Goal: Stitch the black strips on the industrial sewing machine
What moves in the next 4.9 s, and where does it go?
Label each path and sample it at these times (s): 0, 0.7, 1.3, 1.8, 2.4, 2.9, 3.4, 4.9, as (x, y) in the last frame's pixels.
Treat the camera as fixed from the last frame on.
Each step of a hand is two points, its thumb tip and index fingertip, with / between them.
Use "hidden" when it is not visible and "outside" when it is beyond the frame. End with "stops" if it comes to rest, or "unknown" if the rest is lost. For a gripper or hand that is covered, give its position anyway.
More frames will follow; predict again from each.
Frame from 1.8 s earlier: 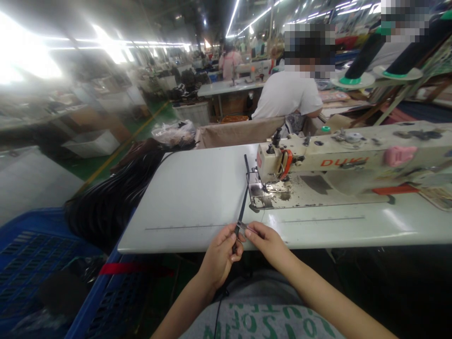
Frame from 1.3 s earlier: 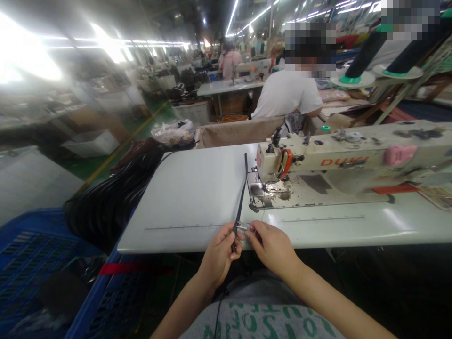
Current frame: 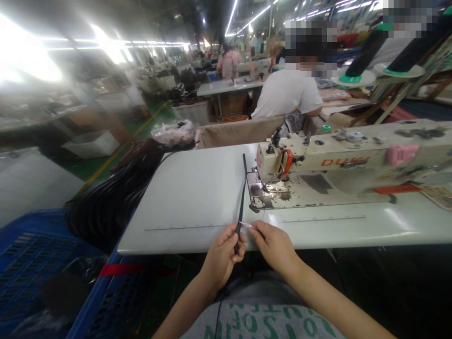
black strip: (239, 229) (261, 216) (266, 195) (266, 194) (266, 192) (267, 193) (266, 196) hidden
metal thread snips: (246, 225) (277, 238) (278, 219) (276, 217) (271, 214) (271, 212) hidden hidden
left hand: (241, 232)/(244, 229) (257, 214)/(259, 216) (253, 213)/(247, 197) (264, 206)/(261, 188) (265, 205)/(263, 191) (264, 204)/(264, 190) (264, 213)/(259, 192) unknown
right hand: (251, 227)/(253, 237) (263, 233)/(263, 242) (278, 224)/(273, 207) (274, 218)/(271, 207) (271, 215)/(270, 206) (271, 214)/(269, 204) (271, 219)/(272, 209) unknown

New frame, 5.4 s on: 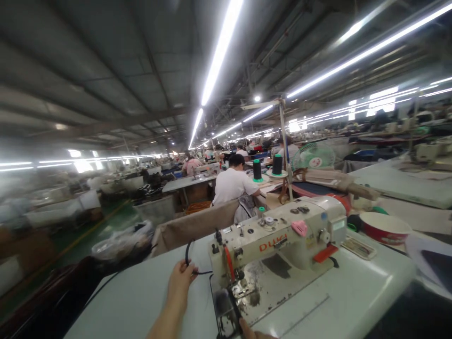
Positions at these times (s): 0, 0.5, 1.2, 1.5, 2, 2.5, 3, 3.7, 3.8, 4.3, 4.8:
black strip: (201, 273) (199, 337) outside outside outside outside outside (231, 309) (235, 319) stops
metal thread snips: hidden hidden outside outside outside outside outside outside outside (265, 227) hidden
left hand: (192, 260)/(191, 259) (178, 318)/(184, 311) outside outside outside outside outside (207, 332)/(194, 309) outside/(221, 327) outside outside

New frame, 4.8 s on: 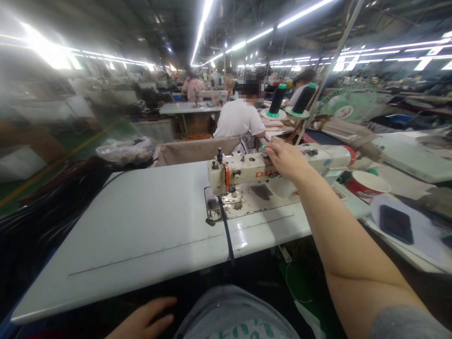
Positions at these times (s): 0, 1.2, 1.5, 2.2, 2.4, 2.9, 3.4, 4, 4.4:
black strip: (224, 215) (220, 200) (215, 193) (209, 179) (208, 177) (207, 173) stops
black strip: hidden hidden hidden hidden hidden hidden (256, 267) (243, 259) (232, 249)
metal thread snips: hidden (257, 216) (259, 216) (260, 217) (260, 218) (254, 231) (267, 242) (285, 256) (258, 257)
left hand: (170, 318)/(174, 304) (213, 223)/(223, 212) (216, 223)/(223, 212) (218, 215)/(222, 205) (217, 214)/(221, 204) (219, 218)/(224, 216) (257, 277)/(264, 260) (217, 259)/(216, 261) (218, 235)/(212, 237)
right hand: (266, 148)/(266, 154) (252, 212)/(254, 222) (252, 213)/(253, 222) (252, 213)/(253, 222) (252, 214)/(253, 222) (251, 230)/(246, 230) (261, 289)/(259, 293) (276, 259)/(270, 253) (240, 256)/(245, 265)

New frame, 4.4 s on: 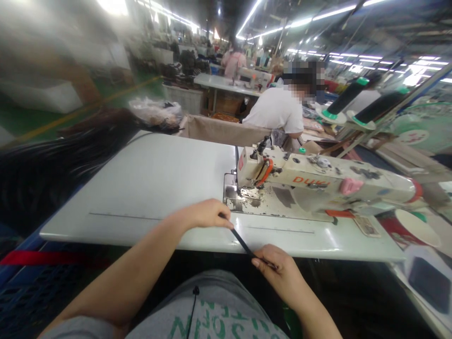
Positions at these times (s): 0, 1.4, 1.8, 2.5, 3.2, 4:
black strip: (237, 158) hidden hidden (234, 154) (203, 166) (179, 176)
black strip: (245, 246) (241, 211) (241, 210) (242, 204) (241, 192) (241, 199)
metal thread snips: (271, 265) (247, 226) (246, 225) (249, 221) (226, 206) (239, 220)
right hand: (252, 257)/(253, 266) (241, 227)/(241, 214) (241, 227)/(241, 213) (245, 221)/(244, 211) (225, 198)/(220, 210) (237, 220)/(238, 215)

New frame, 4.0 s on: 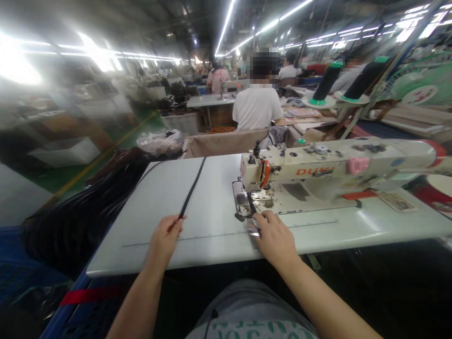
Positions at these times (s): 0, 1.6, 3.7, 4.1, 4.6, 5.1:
black strip: (189, 196) (117, 193) (148, 168) stops
black strip: (251, 204) (246, 195) (263, 223) stops
metal thread snips: (255, 225) hidden hidden (337, 143) hidden hidden
left hand: (181, 219)/(182, 216) (62, 273)/(58, 273) (245, 216)/(252, 208) stops

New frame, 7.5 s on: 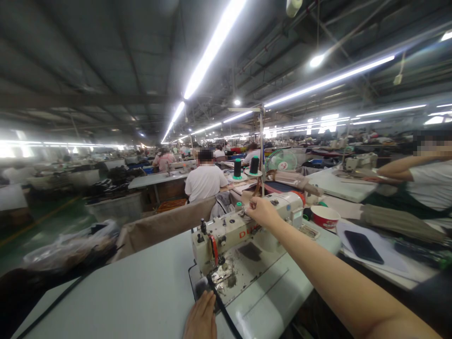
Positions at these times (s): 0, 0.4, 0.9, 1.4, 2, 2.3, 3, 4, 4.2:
metal thread snips: hidden hidden hidden hidden (263, 215) (257, 237) (264, 226) (254, 210) (257, 210)
right hand: (250, 208)/(250, 209) (249, 203)/(248, 205) (253, 208)/(251, 208) (253, 211)/(252, 212) (257, 225)/(256, 231) (258, 243)/(255, 249) (262, 229)/(262, 228) (256, 213)/(259, 213) (254, 209)/(256, 211)

